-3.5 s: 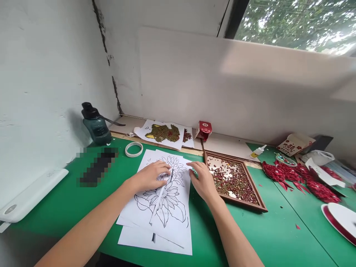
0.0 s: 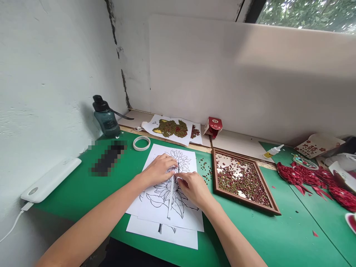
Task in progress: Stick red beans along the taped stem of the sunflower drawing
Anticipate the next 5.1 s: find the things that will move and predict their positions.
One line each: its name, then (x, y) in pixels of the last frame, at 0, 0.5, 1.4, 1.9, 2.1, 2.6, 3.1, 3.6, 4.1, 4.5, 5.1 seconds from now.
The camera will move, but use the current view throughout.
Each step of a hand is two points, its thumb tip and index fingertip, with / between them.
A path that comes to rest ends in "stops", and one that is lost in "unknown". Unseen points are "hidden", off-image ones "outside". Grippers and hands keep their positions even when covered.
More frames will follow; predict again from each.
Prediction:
left hand: (174, 171)/(179, 169) (174, 170)/(178, 168) (175, 178)/(174, 177) stops
right hand: (182, 178)/(174, 179) (181, 179)/(174, 177) (183, 178)/(177, 176) (183, 178)/(177, 176) (183, 178)/(177, 175) (183, 178)/(177, 176) (183, 178)/(177, 176) (184, 178)/(177, 176) (182, 176)/(177, 174) (200, 158)/(190, 157) (203, 157)/(190, 157)

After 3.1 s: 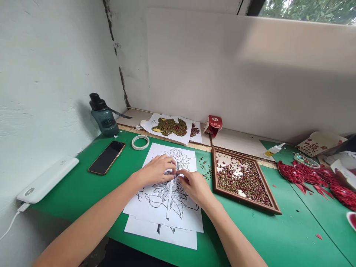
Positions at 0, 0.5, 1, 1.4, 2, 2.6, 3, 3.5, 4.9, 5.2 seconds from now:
left hand: (174, 177)/(173, 177) (174, 177)/(174, 176) (174, 177)/(174, 176) (173, 177)/(173, 177) (173, 177)/(173, 177) (173, 177)/(173, 176) (173, 176)/(173, 176) (173, 173)/(173, 171) (171, 169)/(175, 168) (171, 169)/(175, 169)
right hand: (182, 177)/(176, 175) (183, 177)/(176, 176) (182, 175)/(176, 173) (200, 157)/(189, 156) (202, 156)/(190, 156) (205, 156)/(193, 154) (205, 155)/(190, 154) (180, 170)/(176, 168) (178, 177)/(172, 176) (178, 177)/(173, 175)

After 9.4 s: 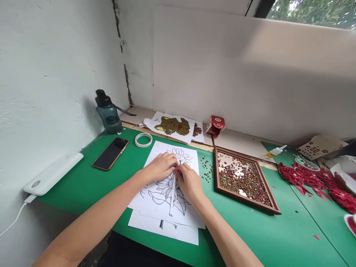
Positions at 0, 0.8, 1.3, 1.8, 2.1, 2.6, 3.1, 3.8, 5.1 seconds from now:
right hand: (178, 170)/(176, 172) (180, 172)/(177, 176) (179, 173)/(175, 173) (195, 165)/(193, 158) (203, 167)/(203, 158) (209, 168)/(201, 167) (204, 176)/(203, 179) (202, 175)/(203, 182) (180, 180)/(173, 175)

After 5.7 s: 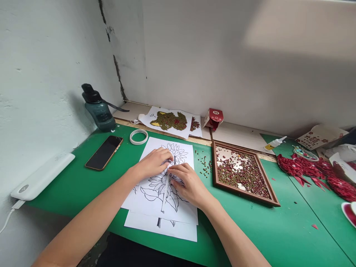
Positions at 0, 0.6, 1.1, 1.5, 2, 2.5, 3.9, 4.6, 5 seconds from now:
sunflower drawing with taped stem: (167, 182) (167, 182) (167, 182) (167, 182) (167, 182) (167, 182) (167, 182) (170, 183) (173, 187)
left hand: (168, 162)/(173, 163) (168, 162)/(173, 163) (170, 165)/(173, 164) (172, 169)/(173, 164) (170, 171)/(174, 165) (171, 172)/(174, 167) (171, 173)/(176, 164) (173, 176)/(178, 166) (177, 180)/(180, 168)
right hand: (173, 180)/(165, 172) (174, 179)/(166, 174) (175, 180)/(166, 179) (215, 161)/(212, 160) (222, 166)/(220, 163) (223, 165)/(222, 164) (221, 162)/(222, 166) (210, 158)/(207, 159) (181, 169)/(178, 171)

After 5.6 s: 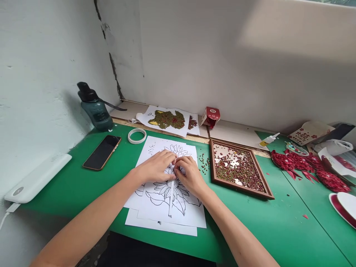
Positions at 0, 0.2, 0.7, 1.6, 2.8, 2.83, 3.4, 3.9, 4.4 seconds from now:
left hand: (174, 177)/(173, 167) (174, 177)/(173, 167) (175, 176)/(174, 168) (174, 176)/(173, 169) (174, 174)/(175, 174) (174, 174)/(175, 173) (174, 174)/(173, 174) stops
right hand: (177, 169)/(175, 171) (177, 169)/(174, 171) (178, 169)/(175, 172) (178, 170)/(174, 172) (219, 160)/(216, 155) (219, 160)/(215, 155) (220, 162)/(215, 156) (226, 154)/(226, 153) (228, 152)/(228, 147)

